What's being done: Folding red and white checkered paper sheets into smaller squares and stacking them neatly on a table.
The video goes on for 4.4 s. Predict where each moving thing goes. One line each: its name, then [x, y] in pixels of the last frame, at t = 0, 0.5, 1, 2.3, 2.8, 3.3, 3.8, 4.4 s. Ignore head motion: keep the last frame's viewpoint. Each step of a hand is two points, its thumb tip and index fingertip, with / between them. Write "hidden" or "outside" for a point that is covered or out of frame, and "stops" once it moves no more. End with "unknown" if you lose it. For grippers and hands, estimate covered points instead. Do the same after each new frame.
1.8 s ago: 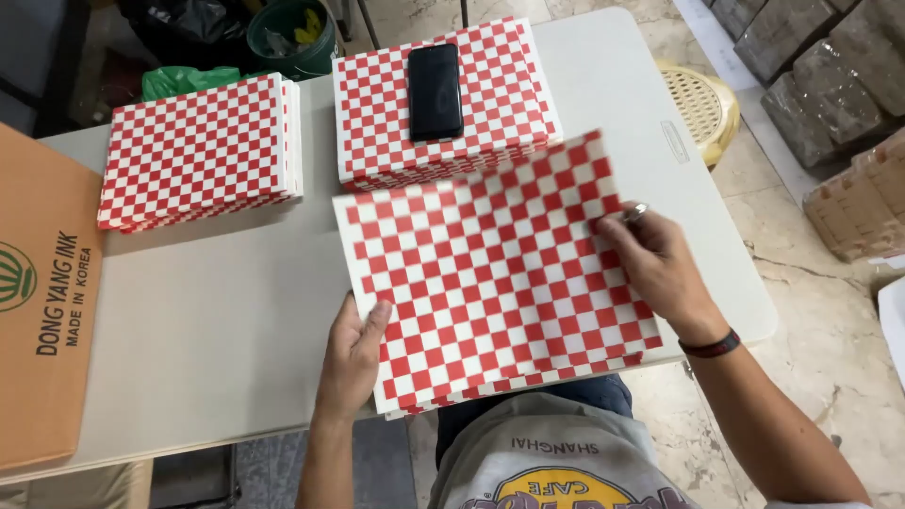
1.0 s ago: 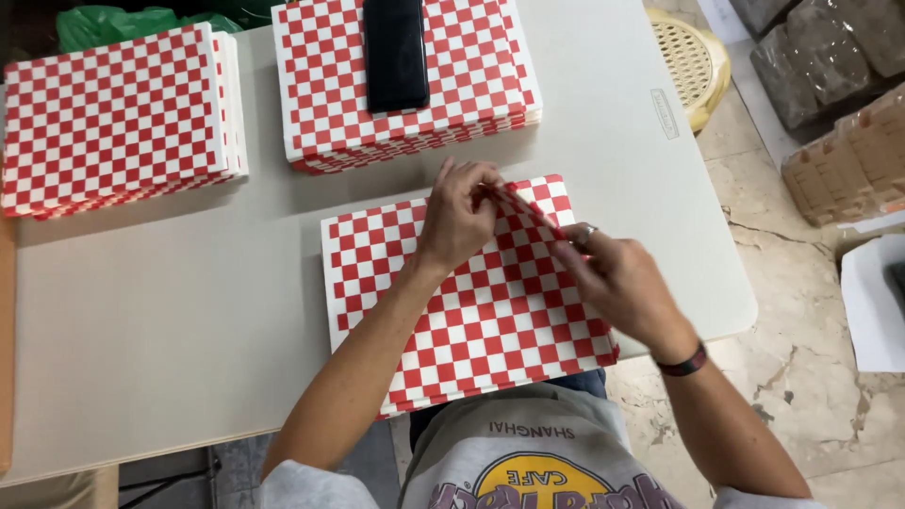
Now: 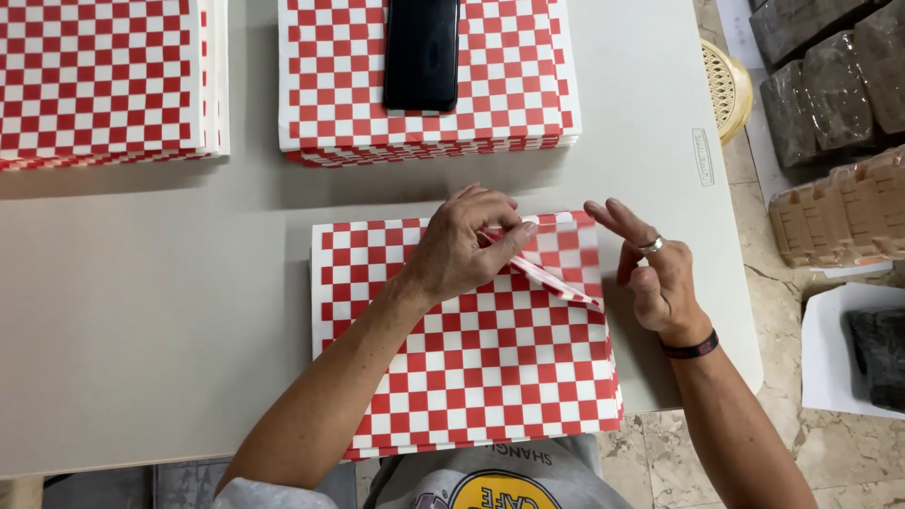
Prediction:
left hand: [530, 228]/[518, 244] [535, 246]/[505, 256] [529, 247]/[532, 228] [534, 253]/[539, 210] [536, 246]/[509, 258] [533, 259]/[534, 211] [535, 253]/[509, 256] [528, 260]/[509, 263]
right hand: [643, 273]/[611, 201] [610, 284]/[585, 214] [576, 239]/[579, 184] [647, 262]/[642, 195] [610, 273]/[591, 213] [650, 273]/[627, 207] [602, 288]/[575, 225] [626, 271]/[604, 207]

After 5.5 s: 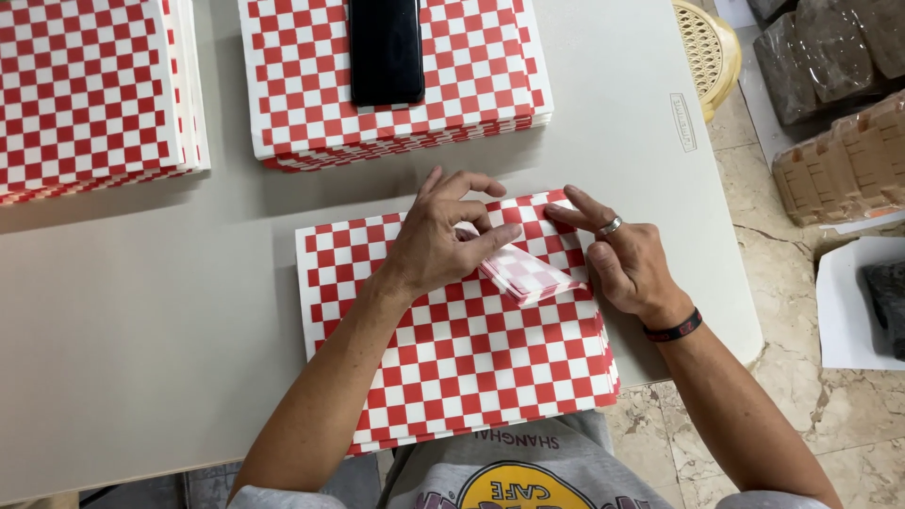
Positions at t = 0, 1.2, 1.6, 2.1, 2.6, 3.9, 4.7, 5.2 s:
left hand: [518, 231]/[492, 241] [508, 225]/[508, 222] [507, 226]/[510, 214] [498, 245]/[494, 250] [510, 239]/[520, 214] [514, 238]/[519, 237] [518, 244]/[530, 216] [526, 243]/[521, 220]
right hand: [598, 248]/[572, 187] [564, 233]/[551, 236] [567, 229]/[554, 239] [562, 215]/[563, 229] [547, 225]/[550, 231] [565, 221]/[544, 219] [548, 229]/[549, 233] [546, 235]/[555, 243]

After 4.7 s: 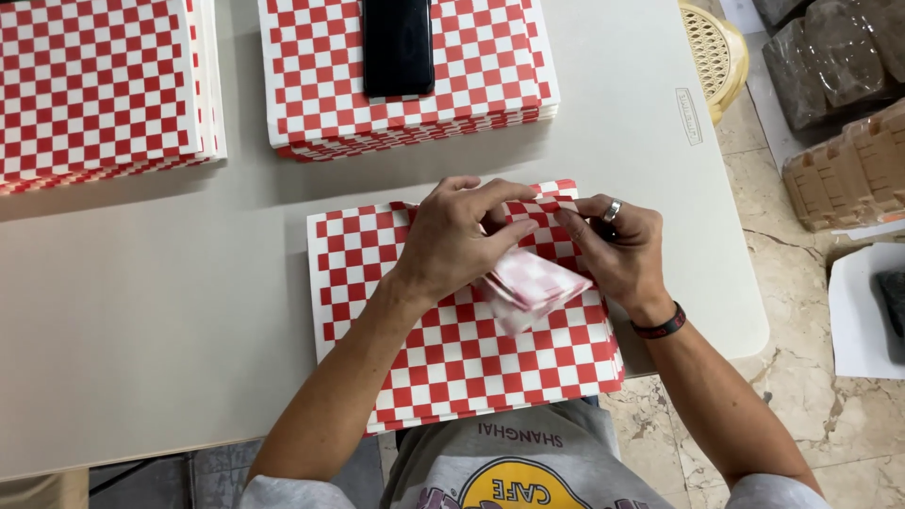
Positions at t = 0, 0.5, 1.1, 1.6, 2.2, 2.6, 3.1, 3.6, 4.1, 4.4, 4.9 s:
left hand: [525, 226]/[537, 197] [532, 226]/[528, 202] [524, 237]/[522, 230] [534, 230]/[525, 233] [534, 224]/[530, 208] [530, 216]/[527, 211] [526, 212]/[532, 211] [531, 215]/[539, 182] [529, 216]/[537, 213] [532, 229]/[530, 224] [400, 224]/[371, 158]
right hand: [555, 212]/[555, 217] [553, 218]/[561, 226] [572, 223]/[560, 219] [549, 211]/[553, 220] [551, 220]/[557, 229] [550, 211]/[559, 231] [560, 205]/[557, 212] [560, 209]/[565, 226] [585, 205]/[564, 211] [620, 212]/[567, 208] [564, 226]/[562, 216]

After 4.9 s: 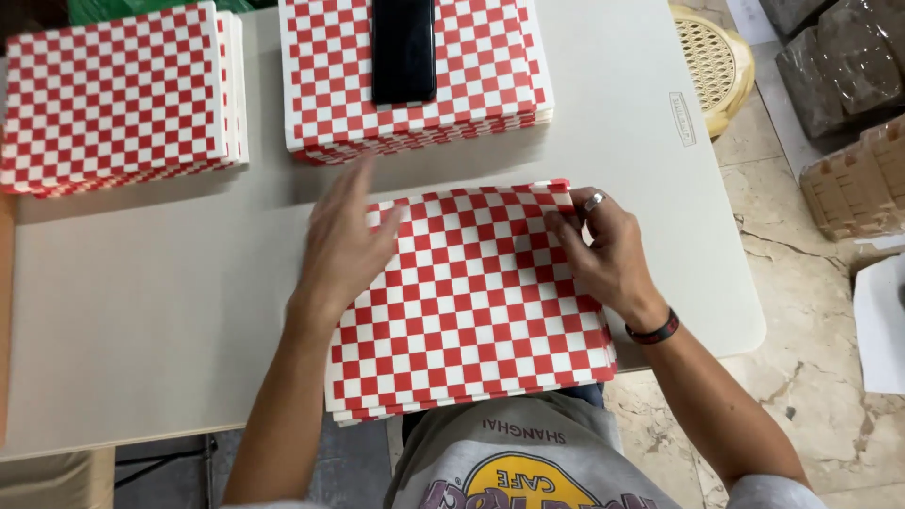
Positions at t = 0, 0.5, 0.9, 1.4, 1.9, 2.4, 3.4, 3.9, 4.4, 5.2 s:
left hand: [401, 215]/[375, 155] [372, 266]/[322, 209] [479, 240]/[509, 227] [503, 219]/[490, 228] [489, 206]/[483, 215] [498, 219]/[484, 223] [481, 199]/[474, 227] [498, 218]/[477, 190] [496, 210]/[473, 219] [492, 204]/[478, 208]
right hand: [556, 219]/[553, 209] [569, 230]/[549, 211] [522, 286]/[515, 242] [565, 245]/[538, 192] [601, 219]/[569, 171] [596, 246]/[561, 189] [602, 231]/[570, 178] [615, 235]/[585, 169] [597, 248]/[567, 185] [608, 235]/[576, 174]

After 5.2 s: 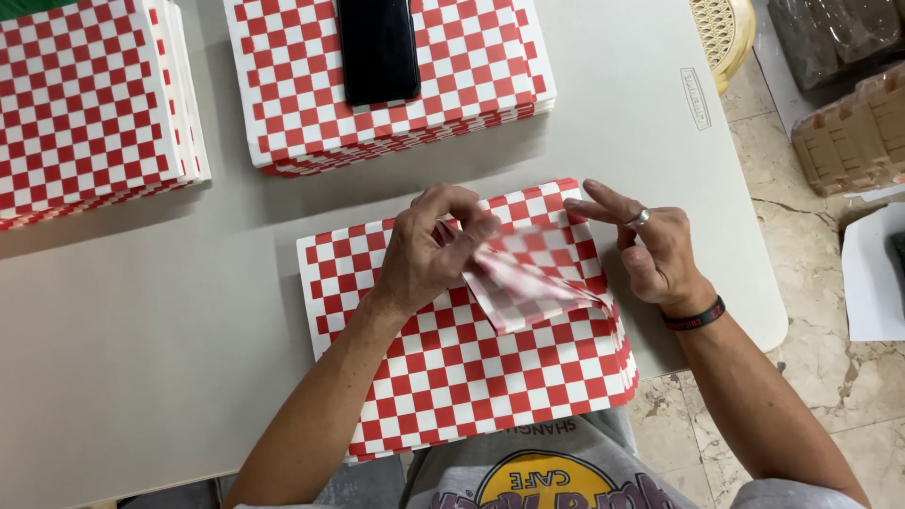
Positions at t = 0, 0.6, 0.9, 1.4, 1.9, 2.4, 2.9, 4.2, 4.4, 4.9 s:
left hand: [497, 225]/[480, 227] [498, 226]/[479, 210] [505, 228]/[475, 247] [498, 224]/[474, 247] [494, 218]/[478, 248] [502, 228]/[481, 205] [507, 228]/[481, 238] [503, 227]/[475, 243] [500, 224]/[479, 224] [504, 229]/[477, 243]
right hand: [631, 254]/[589, 181] [642, 251]/[593, 182] [617, 259]/[571, 195] [627, 247]/[581, 181] [628, 248]/[580, 183] [638, 251]/[595, 182] [629, 262]/[589, 188] [618, 262]/[579, 194] [633, 251]/[593, 183] [632, 258]/[594, 184]

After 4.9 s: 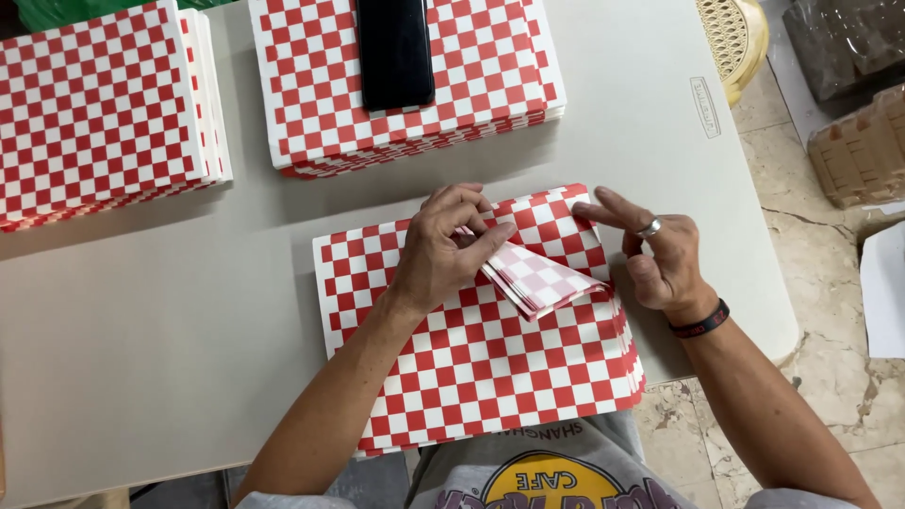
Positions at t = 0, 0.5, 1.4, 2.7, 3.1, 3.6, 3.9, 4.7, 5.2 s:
left hand: [511, 230]/[485, 243] [515, 241]/[499, 232] [510, 242]/[517, 239] [512, 262]/[512, 259] [525, 279]/[511, 268] [527, 273]/[520, 264] [523, 264]/[523, 231] [502, 231]/[488, 252] [515, 241]/[494, 245]
right hand: [637, 259]/[601, 187] [584, 251]/[568, 216] [585, 227]/[576, 227] [584, 235]/[575, 233] [574, 239]/[573, 244] [572, 233]/[576, 240] [596, 242]/[579, 229] [610, 236]/[576, 197] [636, 273]/[579, 205]

